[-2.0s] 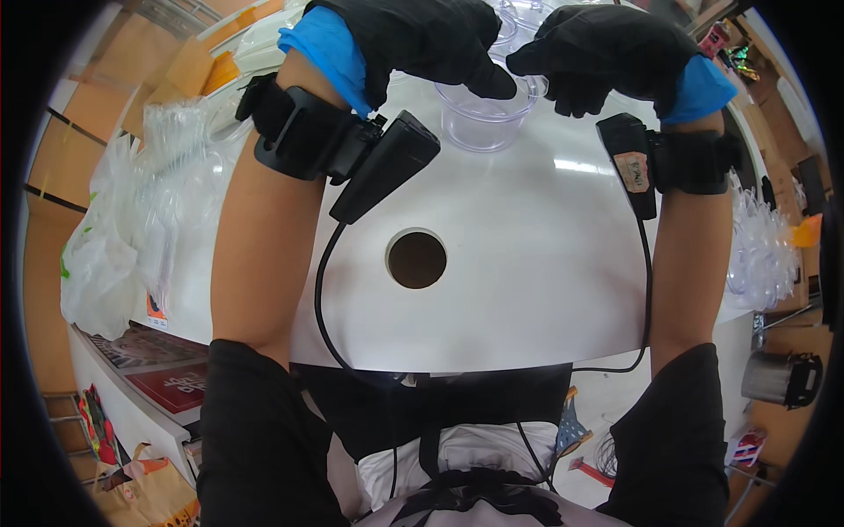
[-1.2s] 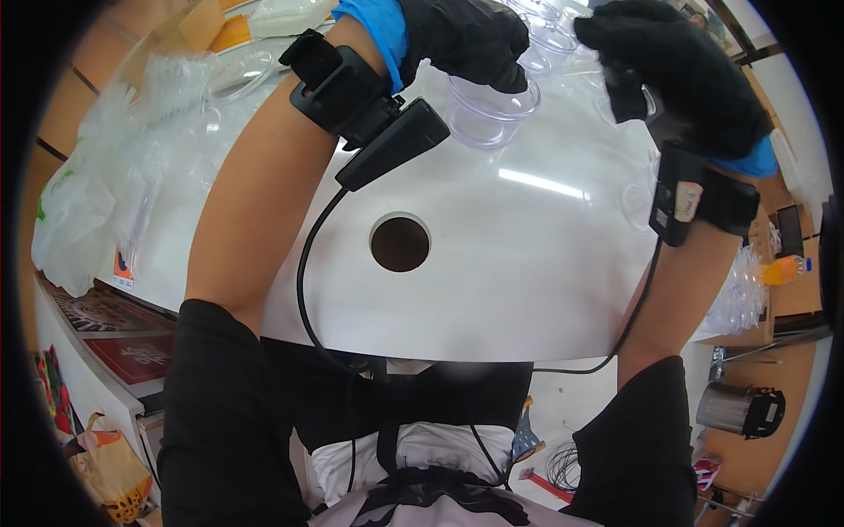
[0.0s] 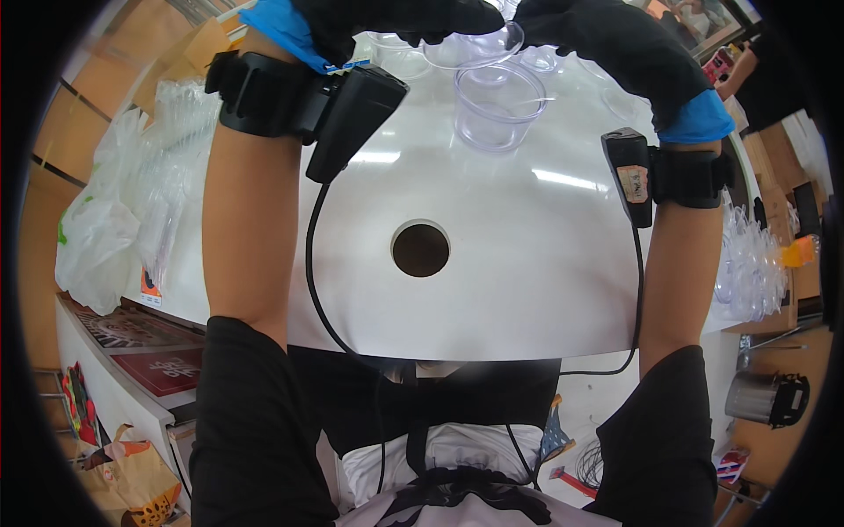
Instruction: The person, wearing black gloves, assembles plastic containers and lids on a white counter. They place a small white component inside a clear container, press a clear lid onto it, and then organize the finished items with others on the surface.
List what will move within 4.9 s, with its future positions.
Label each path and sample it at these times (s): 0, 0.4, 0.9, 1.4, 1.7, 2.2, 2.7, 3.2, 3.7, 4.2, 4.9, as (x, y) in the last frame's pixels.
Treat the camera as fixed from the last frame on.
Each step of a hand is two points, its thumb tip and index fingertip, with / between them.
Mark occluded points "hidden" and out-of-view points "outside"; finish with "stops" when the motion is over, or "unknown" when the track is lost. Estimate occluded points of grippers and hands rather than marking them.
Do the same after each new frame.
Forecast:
purple-tinted plastic container: (498, 108) (498, 108) (492, 116) (494, 114) (482, 116) hidden hidden hidden hidden hidden hidden
purple-tinted round lid: (473, 46) (496, 88) (492, 95) (494, 93) (484, 95) hidden hidden hidden hidden hidden hidden
purple-tinted plastic container: hidden hidden hidden hidden hidden (487, 51) (480, 50) (487, 68) (460, 113) (466, 114) (464, 122)
purple-tinted round lid: hidden hidden hidden hidden hidden (489, 35) (481, 34) (488, 48) (461, 94) (466, 96) (508, 19)
left hand: (504, 22)/(453, 28) (524, 64)/(481, 47) (512, 74)/(482, 59) (522, 92)/(483, 56) (541, 118)/(512, 55) (373, 58)/(361, 47) (410, 9)/(404, 13) outside (402, 13)/(411, 10) (469, 53)/(455, 40) (469, 68)/(454, 63)
right hand: outside (552, 65)/(569, 72) (529, 64)/(545, 91) (531, 39)/(540, 77) (560, 5)/(553, 43) (516, 15)/(527, 31) (487, 62)/(503, 51) (489, 77)/(507, 64) (449, 81)/(470, 65) (481, 21)/(496, 33) outside

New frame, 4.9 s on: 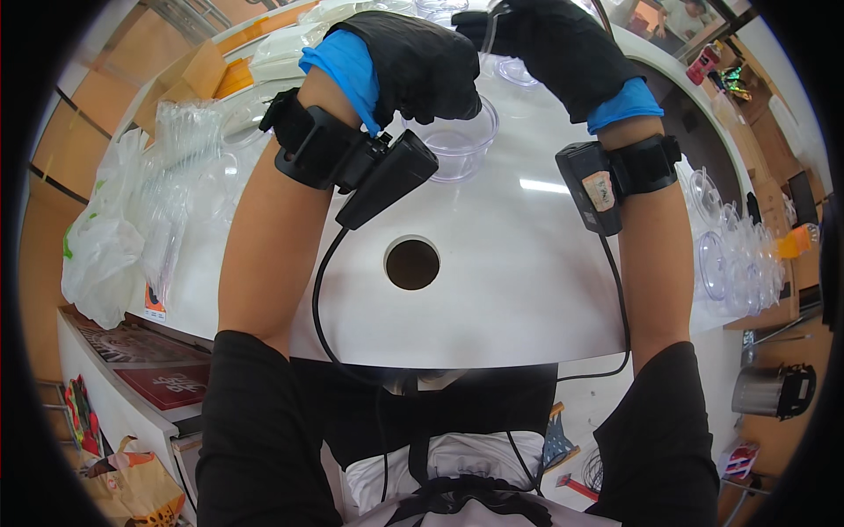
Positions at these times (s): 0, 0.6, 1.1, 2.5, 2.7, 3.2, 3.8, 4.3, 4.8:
purple-tinted plastic container: (455, 138) (483, 136) (482, 137) (476, 123) stops
purple-tinted round lid: (488, 40) hidden hidden hidden hidden outside (476, 109) stops
left hand: (459, 86)/(444, 81) (491, 120)/(499, 86) (490, 129)/(500, 94) outside (491, 11)/outside (407, 36)/outside (487, 113)/(480, 59) (442, 115)/(443, 52) (443, 110)/(433, 53)
right hand: outside outside outside/(551, 5) outside outside (447, 131)/(464, 107) (524, 57)/(515, 61) (487, 68)/(500, 67) (502, 68)/(503, 71)

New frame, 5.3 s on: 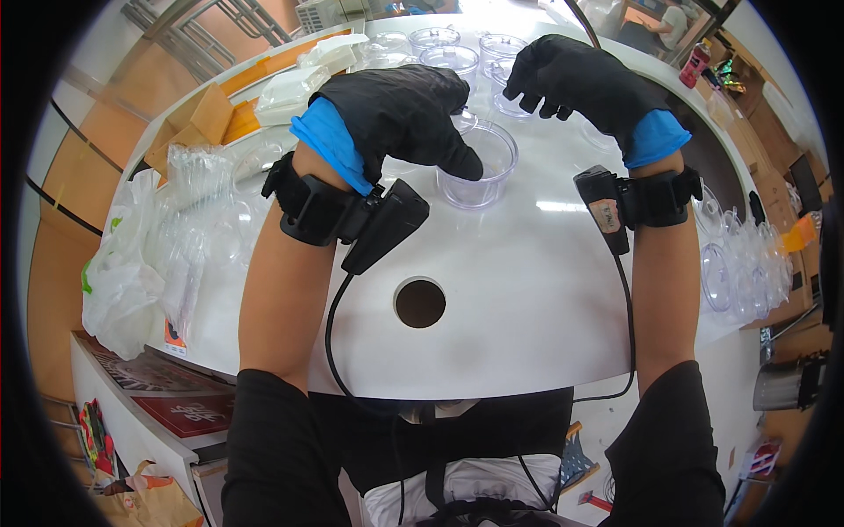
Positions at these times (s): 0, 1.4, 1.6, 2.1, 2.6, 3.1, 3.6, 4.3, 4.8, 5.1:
left hand: (464, 167)/(453, 99) (483, 147)/(469, 118) (494, 150)/(472, 122) (497, 142)/(463, 131) (500, 142)/(467, 130) (494, 143)/(462, 132) (499, 141)/(470, 116) (499, 153)/(469, 125) (498, 155)/(454, 135) (482, 149)/(444, 134)
right hand: (524, 88)/(515, 82) (504, 122)/(511, 122) (507, 121)/(512, 117) (516, 122)/(519, 122) (514, 120)/(520, 121) (514, 119)/(516, 114) (511, 110)/(514, 110) (511, 110)/(510, 109) (510, 111)/(511, 113) (484, 114)/(496, 121)

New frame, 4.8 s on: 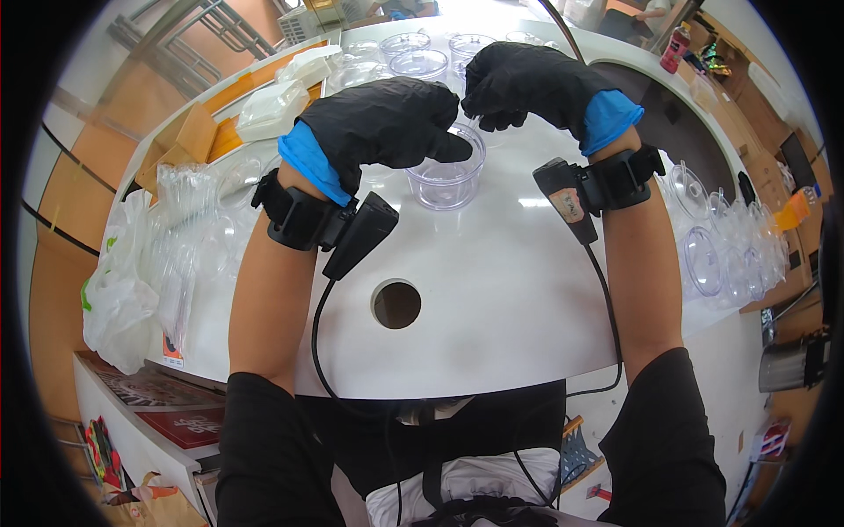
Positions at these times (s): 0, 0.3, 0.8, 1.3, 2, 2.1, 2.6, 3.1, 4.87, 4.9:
purple-tinted plastic container: (444, 169) (432, 173) (436, 172) (436, 172) (423, 163) (416, 156) (439, 170) (374, 130) (202, 123) (202, 123)
purple-tinted round lid: (444, 153) (432, 156) (437, 155) (437, 154) (422, 153) (425, 155) (438, 165) (373, 125) (201, 120) (201, 120)
clear lidded plastic container: hidden hidden hidden hidden hidden (361, 101) (361, 101) (361, 101) (381, 145) (380, 145)
left hand: (469, 152)/(425, 135) (453, 146)/(416, 135) (421, 154)/(411, 142) (425, 149)/(423, 131) (418, 156)/(410, 123) (432, 165)/(423, 125) (488, 240)/(463, 126) (430, 191)/(384, 100) (390, 174)/(373, 115) (394, 181)/(383, 117)
right hand: (478, 107)/(480, 108) (452, 112)/(467, 118) (448, 127)/(465, 133) (455, 120)/(470, 117) (491, 131)/(476, 116) (481, 145)/(466, 130) (627, 120)/(626, 123) (732, 156)/(740, 202) (579, 239)/(560, 253) (574, 231)/(559, 250)

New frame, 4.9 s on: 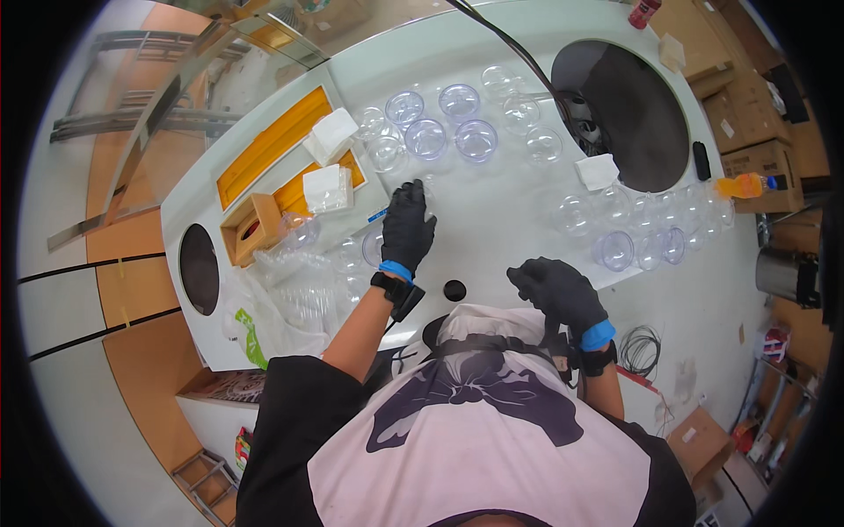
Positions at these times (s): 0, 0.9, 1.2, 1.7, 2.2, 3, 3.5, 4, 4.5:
clear lidded plastic container: (414, 195) (460, 256) (461, 254) (464, 257) (467, 257) (459, 258) (475, 259) (467, 259) (466, 259)
left hand: (431, 219)/(412, 180) (471, 255)/(461, 247) (474, 253)/(465, 246) (475, 255)/(470, 250) (474, 258)/(469, 250) (451, 260)/(433, 260) (486, 263)/(473, 258) (479, 259)/(465, 255) (478, 259)/(466, 256)
right hand: (519, 283)/(517, 279) (490, 249)/(486, 245) (505, 242)/(506, 246) (480, 248)/(481, 242) (485, 243)/(483, 247) (489, 242)/(470, 238) (496, 241)/(505, 249) (485, 242)/(498, 253) (490, 237)/(496, 243)

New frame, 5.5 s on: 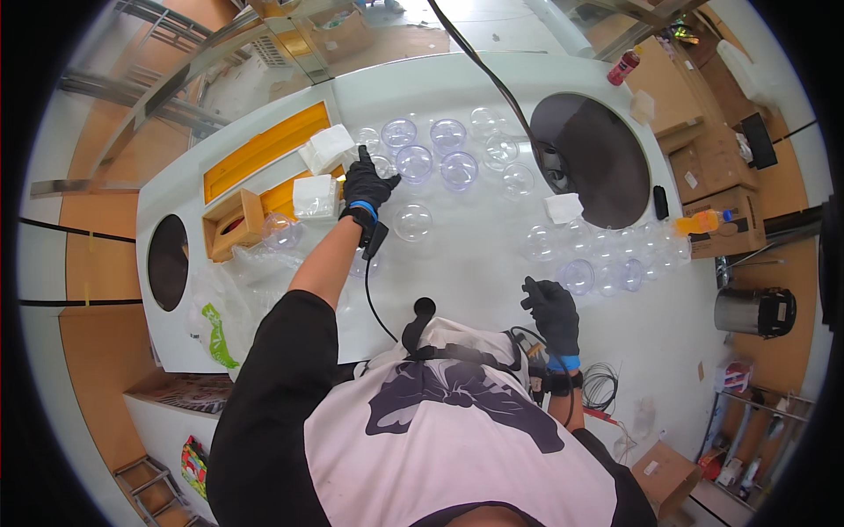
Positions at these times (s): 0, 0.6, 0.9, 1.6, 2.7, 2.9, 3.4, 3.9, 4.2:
clear lidded plastic container: (378, 171) (464, 269) (471, 279) (465, 280) stops
left hand: (400, 180)/(360, 147) (473, 286)/(462, 230) (477, 296)/(465, 249) (471, 282)/(463, 276) (450, 282)/(432, 278) (458, 281)/(439, 278) (462, 281)/(446, 278) (475, 281)/(465, 274) (476, 281)/(464, 275)
right hand: (528, 285)/(525, 295) (496, 270)/(497, 280) (482, 279)/(487, 295) (474, 278)/(487, 285) (484, 280)/(475, 281) (485, 287)/(475, 286) (499, 272)/(491, 269) (485, 276)/(483, 278) (485, 276)/(483, 281)

